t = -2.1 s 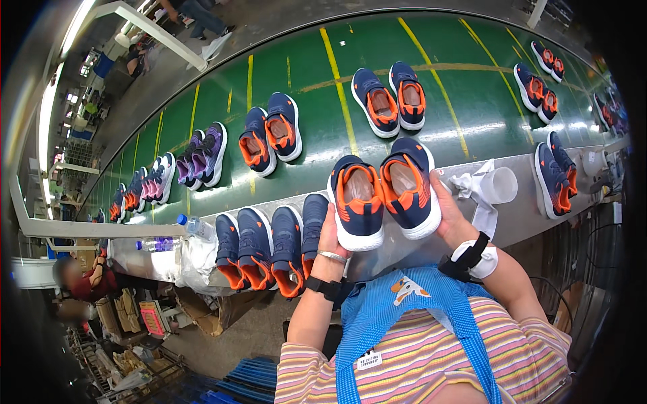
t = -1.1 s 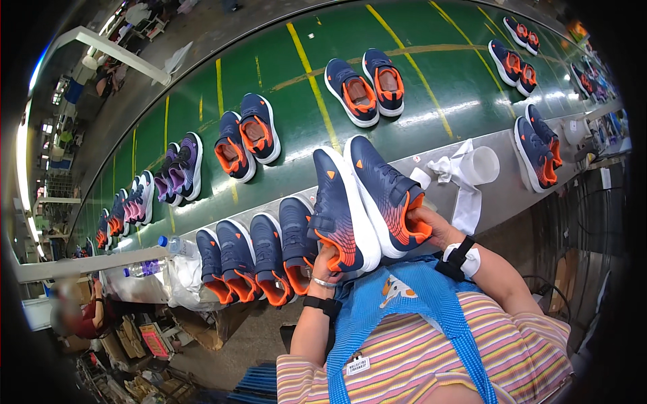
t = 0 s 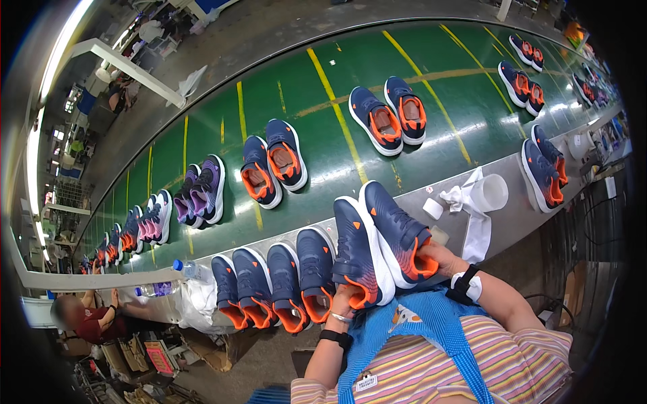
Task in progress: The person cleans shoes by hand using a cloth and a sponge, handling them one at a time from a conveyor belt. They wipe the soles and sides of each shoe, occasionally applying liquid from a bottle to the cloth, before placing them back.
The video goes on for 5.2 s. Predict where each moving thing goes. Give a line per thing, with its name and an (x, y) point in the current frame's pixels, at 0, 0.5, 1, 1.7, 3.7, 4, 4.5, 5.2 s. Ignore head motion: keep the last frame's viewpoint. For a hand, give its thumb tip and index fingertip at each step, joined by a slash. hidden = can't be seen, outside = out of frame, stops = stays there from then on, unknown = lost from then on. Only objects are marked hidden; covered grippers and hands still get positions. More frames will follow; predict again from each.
navy and orange sneaker: (361, 252) (357, 246) (432, 47) (437, 44) stops
navy and orange sneaker: (397, 234) (395, 230) (462, 48) stops
navy and orange sneaker: (375, 120) (375, 120) (375, 120) (365, 144) (341, 260) (340, 268) (329, 269) (321, 243)
navy and orange sneaker: (405, 110) (405, 110) (405, 110) (400, 141) (385, 244) (376, 246) (384, 238) (379, 214)
left hand: (357, 288)/(357, 272) (351, 274)/(346, 260) (397, 176)/(395, 151) (403, 184)/(393, 170) (346, 302)/(311, 283) (322, 287)/(315, 273) (306, 274)/(314, 269) (293, 242)/(314, 232)
right hand: (416, 253)/(406, 244) (390, 286)/(381, 275) (452, 66)/(446, 57) (524, 78)/(528, 88) (406, 278)/(412, 242) (395, 249)/(395, 231) (397, 229)/(389, 222) (399, 195)/(378, 200)

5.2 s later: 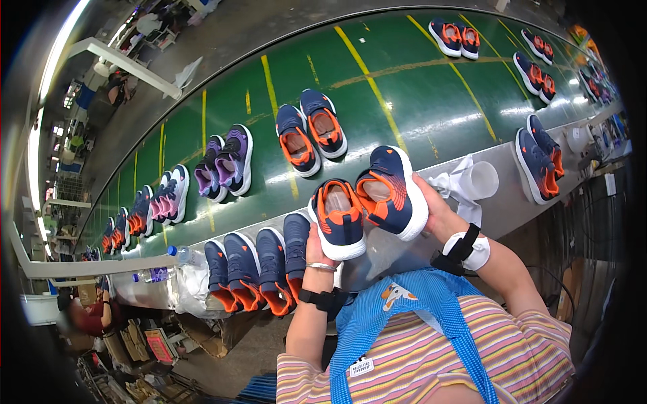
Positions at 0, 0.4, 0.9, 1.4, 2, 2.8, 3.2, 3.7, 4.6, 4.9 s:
navy and orange sneaker: (338, 219) (343, 213) (332, 207) (373, 122) (421, 83) stops
navy and orange sneaker: (392, 192) (379, 201) (379, 197) (417, 120) (450, 83) stops
navy and orange sneaker: (297, 140) (297, 140) (297, 140) (297, 140) (297, 140) (324, 229) (320, 253) (320, 256) (311, 248) (309, 251)
navy and orange sneaker: (323, 123) (323, 123) (323, 123) (323, 123) (323, 123) (374, 204) (378, 232) (375, 234) (344, 231) (344, 237)
left hand: (312, 218)/(331, 208) (341, 234)/(342, 229) (328, 244)/(334, 232) (363, 171)/(367, 159) (296, 156)/(277, 150) (331, 255)/(310, 233) (321, 278)/(293, 256) (322, 283)/(303, 260) (312, 271)/(318, 264) (309, 275)/(314, 266)
right hand: (412, 174)/(392, 178) (391, 212)/(390, 199) (400, 216)/(388, 208) (436, 145)/(429, 136) (404, 107)/(406, 91) (399, 239)/(408, 200) (408, 255)/(416, 221) (408, 260)/(411, 226) (378, 238)/(369, 238) (377, 245)/(366, 246)

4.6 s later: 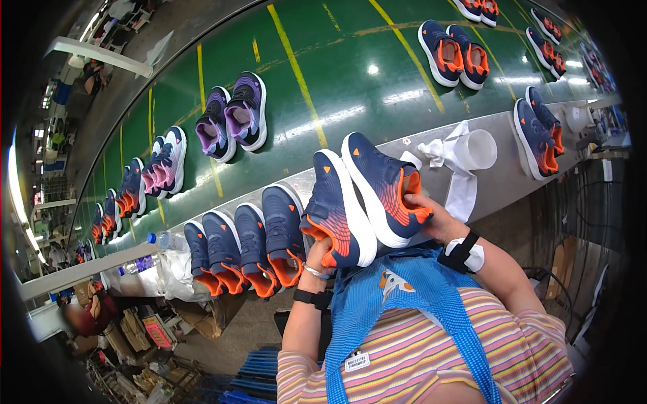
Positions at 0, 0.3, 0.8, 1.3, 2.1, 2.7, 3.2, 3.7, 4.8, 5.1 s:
navy and orange sneaker: (337, 209) (336, 212) (326, 200) (330, 212) (314, 205) (316, 192) outside outside stops
navy and orange sneaker: (384, 189) (384, 194) (380, 181) (377, 188) (366, 183) (368, 163) outside stops
black and purple sneaker: (215, 124) (215, 124) (215, 124) (215, 124) (215, 124) (215, 124) (229, 113) (265, 156) (311, 222) (309, 221)
black and purple sneaker: (247, 111) (247, 111) (247, 111) (247, 111) (247, 111) (247, 111) (265, 102) (310, 146) (357, 205) (355, 204)
left hand: (334, 234)/(338, 226) (330, 239)/(334, 229) (345, 236)/(297, 219) (311, 228)/(311, 223) (297, 207)/(317, 200) (305, 202)/(292, 192) (271, 156)/(260, 134) (330, 224)/(316, 206) (307, 246)/(306, 233) (305, 240)/(310, 229)
right hand: (408, 196)/(395, 197) (407, 204)/(393, 205) (390, 214)/(410, 179) (400, 208)/(401, 191) (393, 196)/(384, 184) (376, 215)/(366, 196) (366, 20)/(358, 8) (366, 147)/(360, 134) (377, 217)/(370, 208) (373, 218)/(363, 217)

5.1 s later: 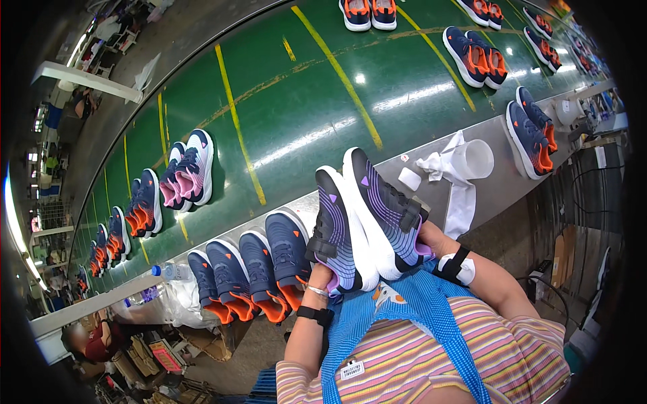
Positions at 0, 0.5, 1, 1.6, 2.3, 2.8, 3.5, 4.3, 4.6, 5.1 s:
black and purple sneaker: (339, 230) (335, 225) (333, 242) (333, 234) (337, 243) (317, 232) (329, 218) (283, 87) (288, 32) (282, 37)
black and purple sneaker: (385, 210) (386, 211) (409, 215) (376, 216) (383, 220) (390, 190) (369, 192) (318, 55) (311, 17) (308, 26)
navy and orange sneaker: (261, 276) (261, 276) (261, 276) (261, 276) (261, 276) (261, 276) (261, 276) (261, 276) (251, 280) (268, 263)
navy and orange sneaker: (289, 258) (289, 258) (289, 258) (289, 258) (289, 258) (289, 258) (289, 258) (289, 258) (277, 263) (297, 245)
left hand: (334, 249)/(336, 238) (329, 241)/(330, 229) (329, 261)/(316, 241) (356, 268)/(312, 252) (329, 256)/(327, 248) (289, 227)/(309, 225) (300, 221)/(314, 215) (303, 261)/(293, 247) (266, 305)/(247, 302) (295, 289)/(276, 283)
right hand: (401, 222)/(390, 221) (400, 216)/(388, 214) (429, 234)/(428, 205) (396, 248)/(398, 210) (398, 213)/(387, 198) (402, 170)/(387, 172) (389, 184)/(378, 188) (329, 105)/(320, 95) (322, 44)/(304, 26) (330, 258)/(320, 224)

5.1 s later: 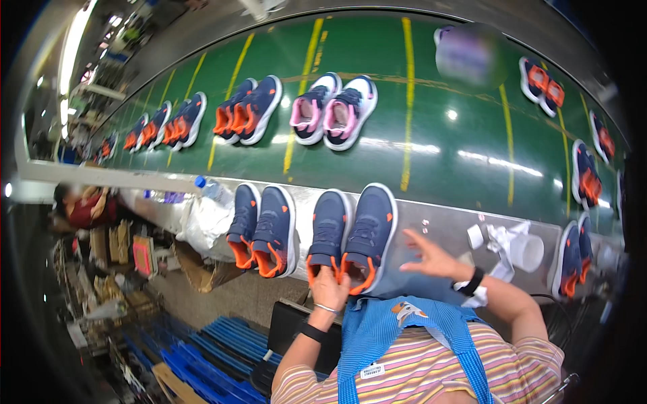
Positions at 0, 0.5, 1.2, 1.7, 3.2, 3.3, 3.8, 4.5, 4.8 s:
navy and orange sneaker: (329, 237) (362, 236) (366, 234) (345, 245) (340, 238) (341, 237) (335, 245) (329, 245) (329, 236)
navy and orange sneaker: (369, 237) (400, 230) (416, 244) (421, 260) (367, 246) (367, 246) (367, 246) (367, 246) (357, 252)
left hand: (345, 275)/(330, 260) (358, 259)/(355, 246) (352, 245)/(364, 245) (333, 258)/(328, 235) (350, 265)/(351, 246) (349, 264)/(351, 246) (344, 264)/(345, 247) (315, 278)/(312, 253) (318, 270)/(319, 253)
right hand: (403, 267)/(406, 232) (409, 260)/(423, 232) (422, 263)/(416, 251) (424, 283)/(441, 252) (332, 200)/(339, 196) (328, 195)/(335, 191) (317, 223)/(324, 217) (408, 261)/(417, 240) (371, 278)/(381, 250)

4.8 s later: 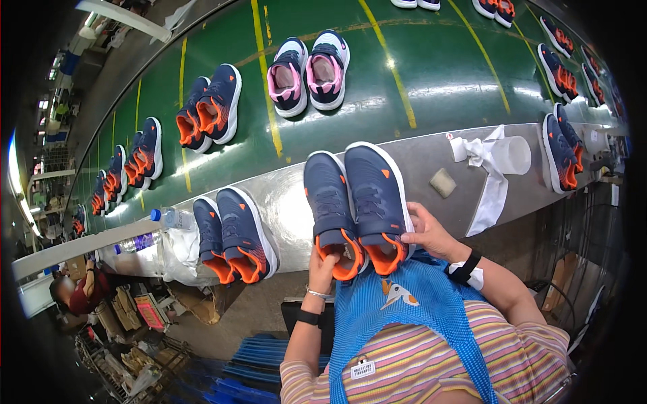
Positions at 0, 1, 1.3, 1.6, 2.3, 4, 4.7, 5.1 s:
navy and orange sneaker: (333, 214) (324, 210) (319, 200) (320, 198) (326, 205) (432, 34) stops
navy and orange sneaker: (379, 206) (389, 185) (381, 178) (372, 181) (380, 195) (466, 45) stops
navy, white and pink sneaker: (287, 77) (287, 77) (287, 77) (287, 77) (287, 77) (282, 166) (298, 228) (296, 227)
navy, white and pink sneaker: (328, 70) (328, 70) (328, 70) (328, 70) (328, 70) (328, 154) (344, 212) (343, 216)
left hand: (334, 256)/(328, 237) (294, 215)/(312, 212) (289, 207)/(313, 194) (301, 206)/(320, 191) (322, 240)/(326, 224) (334, 231)/(328, 214) (302, 258)/(304, 240) (299, 255)/(300, 234)
right hand: (402, 239)/(398, 206) (408, 173)/(399, 166) (407, 155)/(377, 158) (395, 163)/(365, 164) (402, 214)/(390, 204) (394, 195)/(388, 161) (372, 235)/(358, 222) (368, 235)/(356, 224)

